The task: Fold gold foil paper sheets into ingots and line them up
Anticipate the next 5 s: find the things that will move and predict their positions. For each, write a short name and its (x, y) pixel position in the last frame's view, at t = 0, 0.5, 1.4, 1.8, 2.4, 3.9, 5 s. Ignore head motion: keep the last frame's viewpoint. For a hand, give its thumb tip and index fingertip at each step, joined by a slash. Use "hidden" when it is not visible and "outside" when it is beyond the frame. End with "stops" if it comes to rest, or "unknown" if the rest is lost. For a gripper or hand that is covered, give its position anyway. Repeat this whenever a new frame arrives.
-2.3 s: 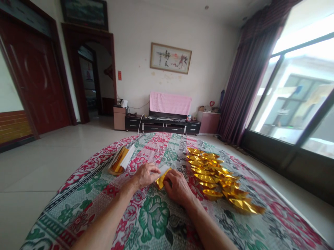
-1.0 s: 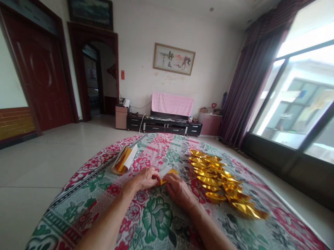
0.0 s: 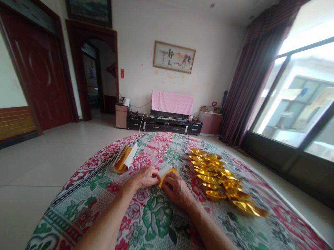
left hand: (158, 182)/(160, 181) (162, 187)/(160, 182) (162, 189)/(160, 182) (157, 189)/(159, 182) (158, 180)/(160, 182) stops
right hand: (165, 185)/(162, 187) (166, 186)/(164, 183) (174, 185)/(166, 182) (174, 186)/(164, 181) (169, 186)/(164, 187) (165, 179)/(164, 183) (166, 179)/(165, 183)

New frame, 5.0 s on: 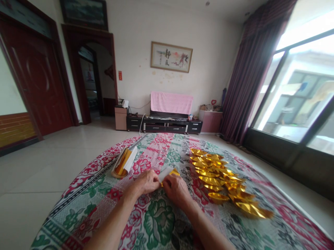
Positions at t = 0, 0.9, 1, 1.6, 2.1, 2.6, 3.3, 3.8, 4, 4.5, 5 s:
left hand: (158, 184)/(157, 188) (158, 182)/(157, 186) (158, 182)/(157, 185) (158, 181)/(157, 185) (158, 184)/(158, 183) (155, 180)/(159, 181) stops

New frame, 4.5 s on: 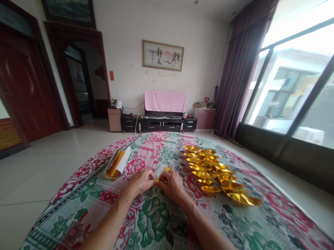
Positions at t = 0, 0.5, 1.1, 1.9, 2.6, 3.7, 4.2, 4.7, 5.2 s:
left hand: (155, 182)/(153, 181) (154, 181)/(155, 180) (155, 183)/(157, 183) (155, 183)/(157, 183) (153, 176)/(151, 176) (153, 175)/(154, 175) (157, 179)/(156, 178) (155, 173)/(157, 176) (156, 175)/(159, 179)
right hand: (160, 182)/(161, 181) (162, 181)/(159, 182) (162, 180)/(158, 181) (167, 176)/(164, 178) (166, 178)/(167, 169) (169, 178)/(167, 166) (169, 179)/(165, 168) (169, 178)/(166, 171) (172, 176)/(166, 171)

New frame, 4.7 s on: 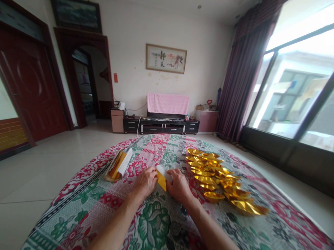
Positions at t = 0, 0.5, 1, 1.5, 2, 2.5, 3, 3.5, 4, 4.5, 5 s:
left hand: (156, 176)/(159, 180) (157, 179)/(160, 183) (158, 182)/(161, 183) (158, 185)/(161, 183) (162, 188)/(161, 183) (163, 189)/(162, 183) (155, 187)/(161, 183) (156, 185)/(161, 183) (158, 188)/(163, 187) (160, 188)/(163, 185) (162, 187)/(166, 188)
right hand: (170, 182)/(167, 174) (174, 180)/(167, 175) (174, 192)/(166, 192) (171, 189)/(165, 191) (173, 189)/(165, 190) (174, 193)/(163, 191) (174, 191)/(166, 190) (170, 188)/(166, 189) (170, 186)/(166, 189) (171, 186)/(167, 189) (176, 192)/(168, 191)

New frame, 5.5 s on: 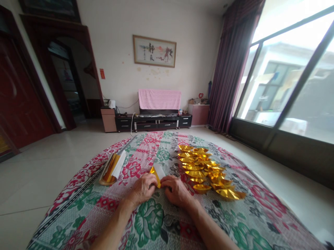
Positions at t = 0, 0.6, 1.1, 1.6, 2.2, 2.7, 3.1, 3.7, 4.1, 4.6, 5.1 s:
left hand: (154, 185)/(158, 188) (157, 183)/(158, 186) (158, 181)/(157, 183) (158, 180)/(157, 183) (158, 179)/(156, 183) (158, 179)/(156, 183) (158, 179)/(156, 182) (157, 179)/(156, 182) (158, 178)/(155, 183) (154, 178)/(154, 183) (154, 178)/(154, 183)

